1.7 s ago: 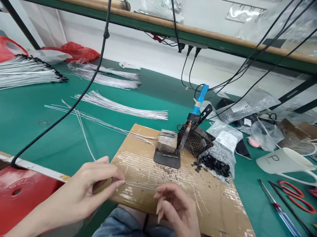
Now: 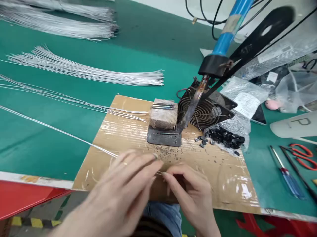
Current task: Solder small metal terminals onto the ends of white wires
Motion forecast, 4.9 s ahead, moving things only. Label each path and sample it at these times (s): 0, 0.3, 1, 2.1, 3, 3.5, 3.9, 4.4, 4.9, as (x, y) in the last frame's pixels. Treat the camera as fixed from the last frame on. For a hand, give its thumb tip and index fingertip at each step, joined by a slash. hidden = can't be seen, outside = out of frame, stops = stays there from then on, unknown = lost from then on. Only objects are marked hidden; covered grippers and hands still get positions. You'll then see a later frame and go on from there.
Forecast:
pair of thin white wires: (67, 134) (98, 138) (105, 140) (98, 139) (98, 139) (97, 138) (96, 138) stops
left hand: (139, 177)/(159, 163) (164, 166)/(170, 170) (165, 162)/(165, 168) (166, 158)/(164, 167) (168, 160)/(165, 171) (166, 160)/(164, 170) (164, 159)/(164, 168) (163, 160)/(163, 168) (162, 161)/(162, 167)
right hand: (166, 173)/(166, 183) (174, 165)/(171, 175) (185, 159)/(177, 167) (175, 159)/(169, 159) (177, 161)/(172, 166) (177, 161)/(170, 166) (178, 159)/(171, 166) stops

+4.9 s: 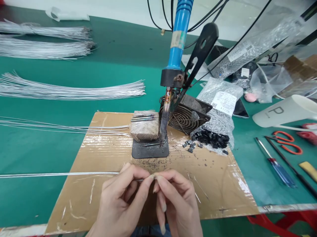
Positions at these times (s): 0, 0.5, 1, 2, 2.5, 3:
pair of thin white wires: (59, 174) (56, 178) (56, 180) (54, 179) (53, 180) (52, 180)
right hand: (160, 176)/(154, 186) (161, 174)/(153, 179) (156, 175)/(152, 182) (158, 177)/(153, 187) (158, 178)/(154, 188) (158, 179)/(151, 189)

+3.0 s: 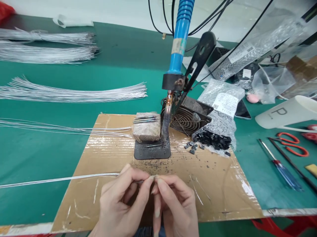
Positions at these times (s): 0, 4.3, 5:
pair of thin white wires: hidden outside (16, 179)
left hand: (148, 181)/(151, 187) (36, 157)/(40, 162) (66, 187)/(72, 193)
right hand: (160, 179)/(153, 190) (179, 187)/(172, 187) (149, 197)/(151, 206)

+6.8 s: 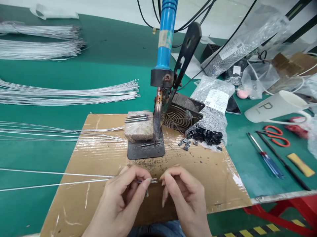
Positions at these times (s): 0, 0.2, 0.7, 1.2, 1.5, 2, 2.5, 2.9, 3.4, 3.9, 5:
pair of thin white wires: (62, 179) (59, 180) (57, 184) (55, 185) (55, 182) (51, 183) (50, 183) (49, 185) (49, 186) (49, 187) (49, 190)
left hand: (148, 180)/(150, 188) (147, 177)/(149, 187) (146, 180)/(147, 185) (148, 182)/(147, 192) (148, 183)/(146, 196) (145, 183)/(147, 195) (147, 184)/(148, 193) (146, 182)/(147, 192) (146, 182)/(147, 191) (147, 180)/(147, 188) (147, 181)/(148, 188)
right hand: (167, 174)/(162, 186) (164, 175)/(156, 181) (154, 181)/(151, 184) (156, 181)/(153, 188) (156, 184)/(153, 193) (157, 182)/(153, 194) (158, 181)/(153, 189) (159, 179)/(153, 188) (158, 178)/(153, 190) (159, 177)/(153, 189) (157, 178)/(154, 187)

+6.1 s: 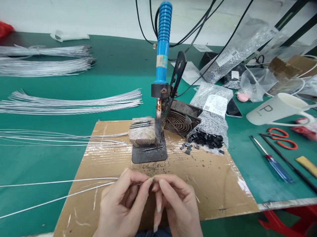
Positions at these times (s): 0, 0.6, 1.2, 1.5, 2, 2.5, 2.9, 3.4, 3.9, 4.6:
pair of thin white wires: (64, 188) (36, 135) hidden hidden hidden hidden hidden hidden hidden hidden
pair of thin white wires: hidden hidden hidden hidden (41, 103) (56, 175) (60, 177) (66, 170) (57, 180) (74, 179)
left hand: (148, 182)/(148, 188) (119, 140)/(118, 145) (118, 113)/(118, 107) (117, 110)/(115, 107) (84, 93)/(87, 101) (96, 188)/(91, 202) (104, 191)/(93, 213) (52, 144)/(24, 164) (94, 191)/(104, 176) (158, 186)/(156, 201)
right hand: (164, 179)/(156, 182) (198, 173)/(190, 175) (195, 174)/(187, 176) (195, 173)/(188, 176) (193, 175)/(185, 178) (154, 198)/(151, 202) (158, 198)/(159, 213) (173, 196)/(168, 210) (167, 197)/(166, 211) (175, 181)/(173, 197)

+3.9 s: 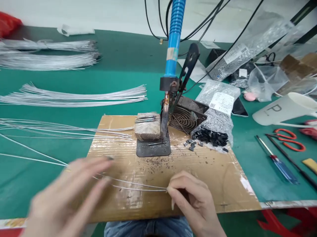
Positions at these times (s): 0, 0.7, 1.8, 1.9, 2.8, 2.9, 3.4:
pair of thin white wires: (69, 166) (84, 167) (80, 170) (80, 170) (80, 169) (80, 167) (80, 166)
left hand: (101, 179)/(111, 166) (162, 178)/(160, 192) (162, 181)/(158, 194) (161, 180)/(158, 193) (160, 181)/(155, 197) (160, 182)/(154, 198) (160, 181)/(156, 194)
right hand: (171, 188)/(170, 202) (179, 174)/(176, 189) (171, 179)/(167, 192) (173, 177)/(166, 184) (169, 184)/(166, 190) (168, 185)/(166, 191) (168, 183)/(163, 190)

